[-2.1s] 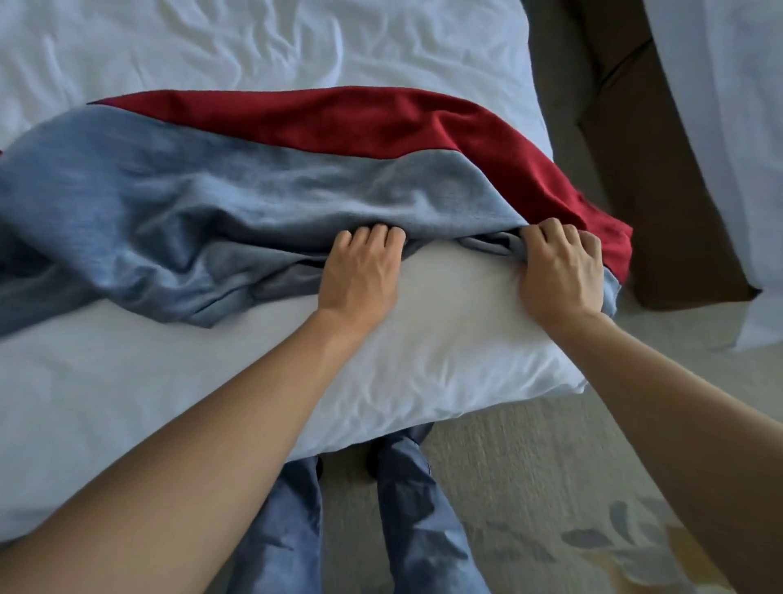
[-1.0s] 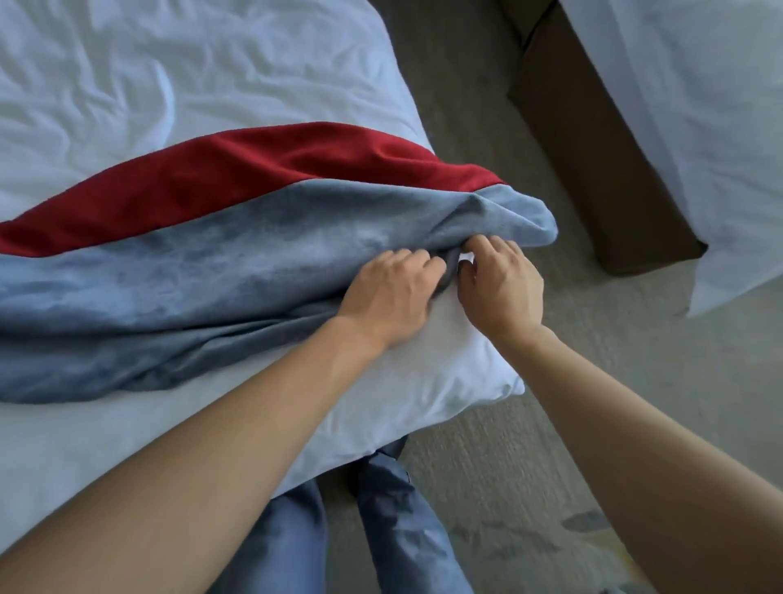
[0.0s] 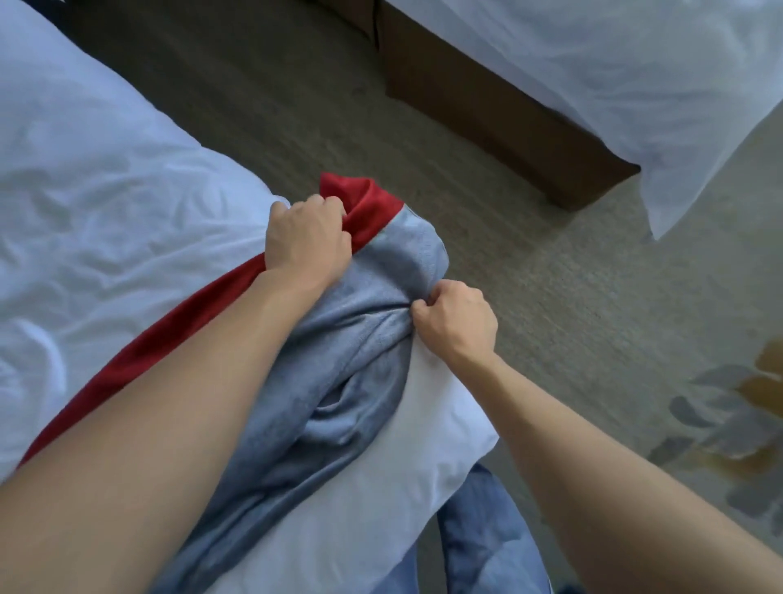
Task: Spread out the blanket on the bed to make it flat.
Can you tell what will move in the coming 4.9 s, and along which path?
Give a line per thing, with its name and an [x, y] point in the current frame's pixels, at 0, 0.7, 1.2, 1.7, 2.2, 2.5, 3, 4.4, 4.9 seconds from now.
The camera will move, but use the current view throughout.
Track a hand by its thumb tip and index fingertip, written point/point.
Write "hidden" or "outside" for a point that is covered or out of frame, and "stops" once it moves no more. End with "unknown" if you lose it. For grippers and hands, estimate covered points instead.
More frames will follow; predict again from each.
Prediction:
blue-grey blanket with red stripe: [306, 367] [318, 368] [308, 371] [287, 357] [260, 359] [265, 357] [268, 375] [220, 447] [141, 516]
left hand: [341, 220]/[337, 217] [390, 263]/[339, 272] [336, 224]/[311, 223] [291, 194]/[281, 199] [234, 180]/[226, 179] [232, 178]/[223, 171] [354, 280]/[346, 276] [446, 399]/[436, 396] [86, 424]/[80, 411]
right hand: [426, 305]/[431, 315] [426, 278]/[429, 286] [431, 279]/[441, 295] [404, 268]/[421, 285] [415, 258]/[428, 278] [417, 259]/[429, 275] [375, 287]/[383, 285] [461, 376]/[470, 388] [173, 381]/[180, 371]

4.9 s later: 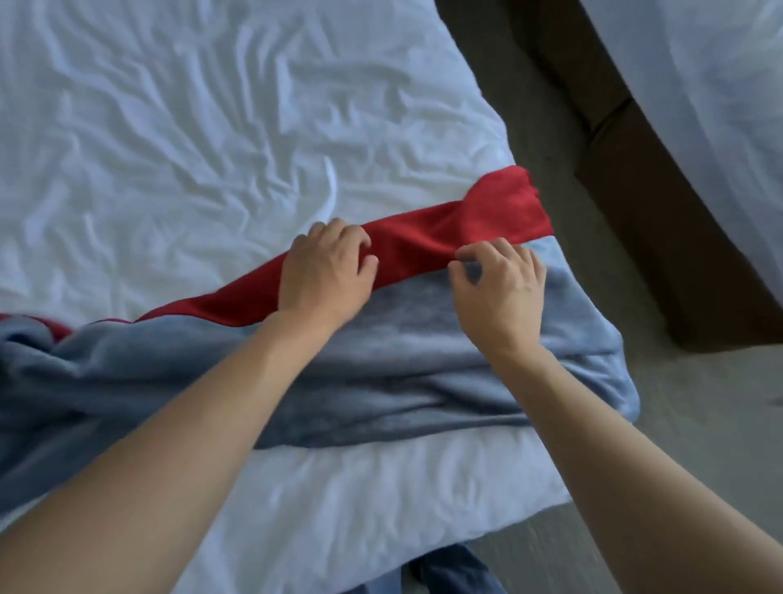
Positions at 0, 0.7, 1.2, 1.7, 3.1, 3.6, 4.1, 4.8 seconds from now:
blue-grey blanket with red stripe: [355, 349] [288, 374] [299, 364] [304, 363] [303, 338] [213, 359] [127, 373] [102, 377]
left hand: [369, 255]/[360, 245] [325, 275]/[325, 291] [325, 266]/[316, 274] [331, 285]/[321, 279] [265, 224]/[263, 224] [200, 254]/[200, 247] [131, 268]/[132, 275] [100, 271]/[94, 263]
right hand: [462, 261]/[460, 259] [375, 274]/[363, 271] [360, 260]/[355, 257] [390, 255]/[394, 247] [366, 174]/[364, 179] [254, 219]/[257, 220] [191, 260]/[199, 262] [150, 243]/[154, 244]

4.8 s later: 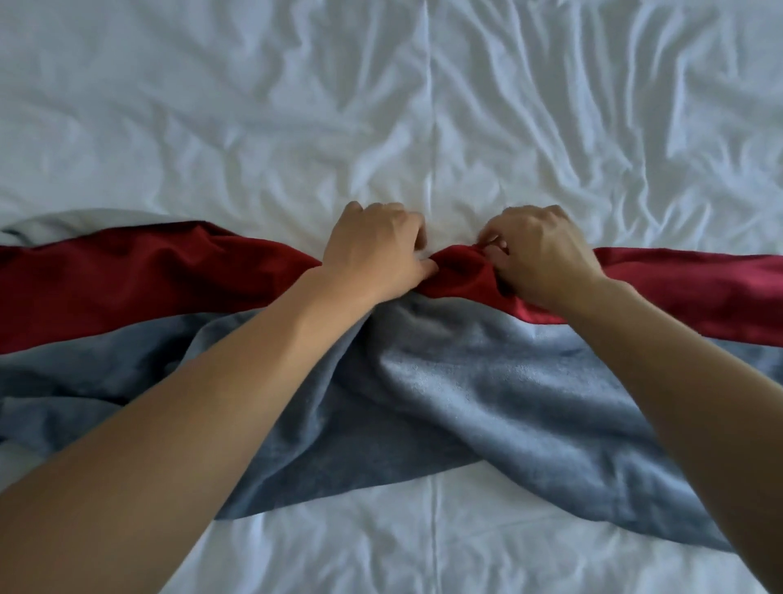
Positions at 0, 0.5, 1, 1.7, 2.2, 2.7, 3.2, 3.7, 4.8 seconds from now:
blue-grey blanket with red stripe: [398, 374] [384, 367] [373, 363] [358, 345] [315, 349] [266, 348] [166, 345] [137, 331] [81, 381]
left hand: [441, 257]/[420, 239] [378, 256]/[378, 256] [384, 248]/[381, 248] [319, 181]/[314, 176] [199, 193]/[203, 183] [24, 254]/[18, 222] outside outside outside
right hand: [493, 239]/[483, 237] [478, 240]/[469, 239] [444, 225]/[437, 226] [433, 178]/[429, 179] [389, 186]/[387, 167] [219, 204]/[213, 176] [125, 197]/[143, 198] [94, 154]/[112, 155] [157, 439]/[159, 435]

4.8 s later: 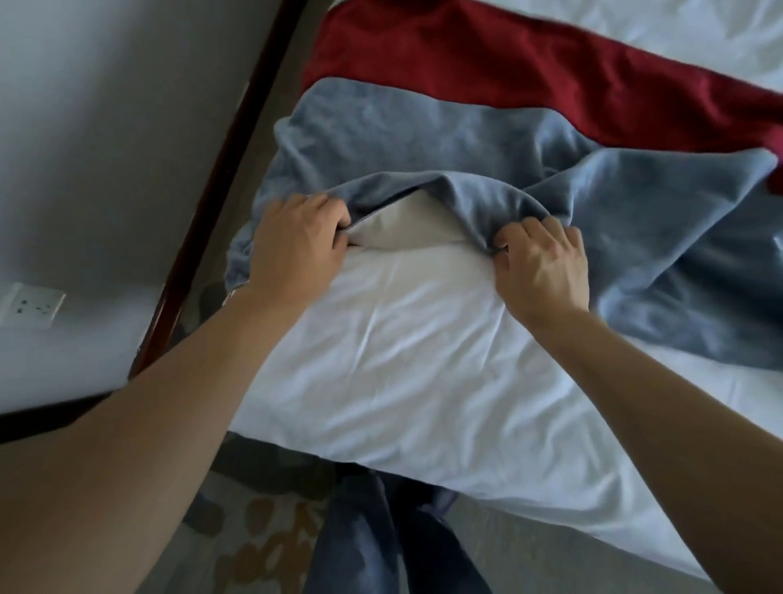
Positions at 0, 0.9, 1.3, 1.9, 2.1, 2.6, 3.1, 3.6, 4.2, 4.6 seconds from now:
blue-grey blanket with red stripe: [538, 159] [552, 221] [633, 259] [737, 263] [749, 269] [773, 296] outside outside outside outside
left hand: [337, 234]/[336, 232] [237, 286]/[243, 269] [539, 375]/[550, 354] [640, 318]/[646, 320] [684, 370]/[675, 361] [676, 360]/[667, 360] [695, 392]/[692, 381] [705, 428]/[683, 418] [771, 505]/[770, 486] outside
right hand: [517, 246]/[510, 247] [470, 347]/[457, 335] [679, 391]/[682, 358] outside outside/[782, 372] [780, 419]/[763, 417] outside outside outside outside

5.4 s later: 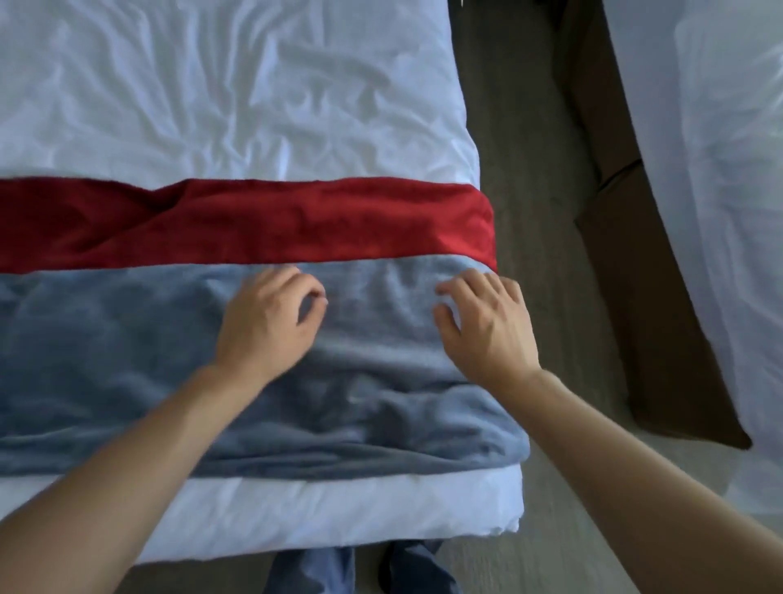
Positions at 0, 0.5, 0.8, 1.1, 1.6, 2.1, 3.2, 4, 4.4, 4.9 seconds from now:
blue-grey blanket with red stripe: [257, 331] [240, 313] [242, 297] [243, 304] [171, 312] [58, 294] outside outside outside outside
left hand: [320, 297]/[316, 302] [290, 198]/[294, 185] [302, 174]/[304, 176] [306, 175]/[316, 167] [74, 199]/[65, 177] [61, 153]/[65, 161] outside outside outside outside
right hand: [447, 303]/[445, 297] [397, 199]/[397, 188] [412, 177]/[411, 183] [418, 188]/[417, 189] [196, 175]/[207, 171] [188, 159]/[199, 164] outside outside outside outside

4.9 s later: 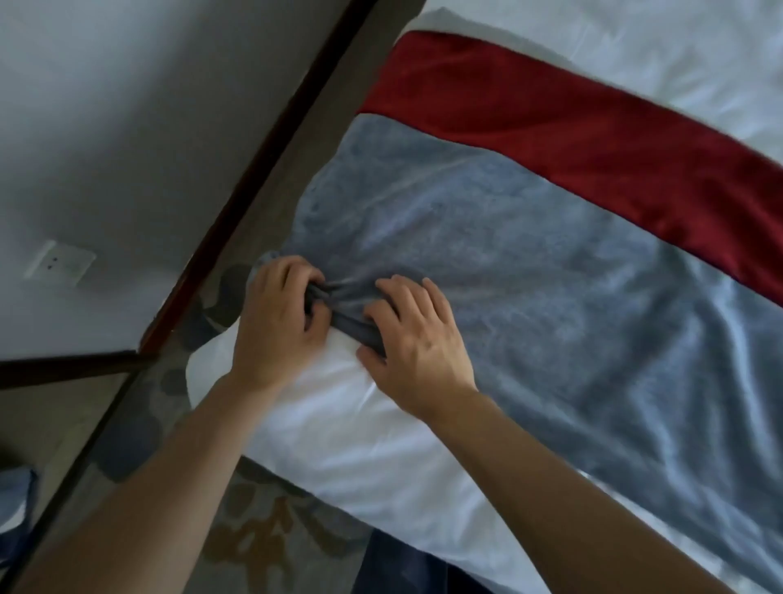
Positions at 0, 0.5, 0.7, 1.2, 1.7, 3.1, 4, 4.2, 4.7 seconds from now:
blue-grey blanket with red stripe: [563, 269] [482, 234] [472, 234] [465, 229] [471, 244] [597, 316] [732, 405] stops
left hand: [314, 298]/[314, 286] [280, 294]/[268, 272] [267, 288]/[272, 283] [259, 291]/[278, 264] [234, 331]/[249, 328] [502, 299]/[491, 237] [745, 346]/[712, 262] outside unknown
right hand: [369, 345]/[378, 320] [329, 311]/[327, 293] [314, 303]/[318, 298] [300, 289]/[311, 273] [293, 311]/[306, 321] [661, 371]/[710, 337] [777, 353]/outside outside unknown

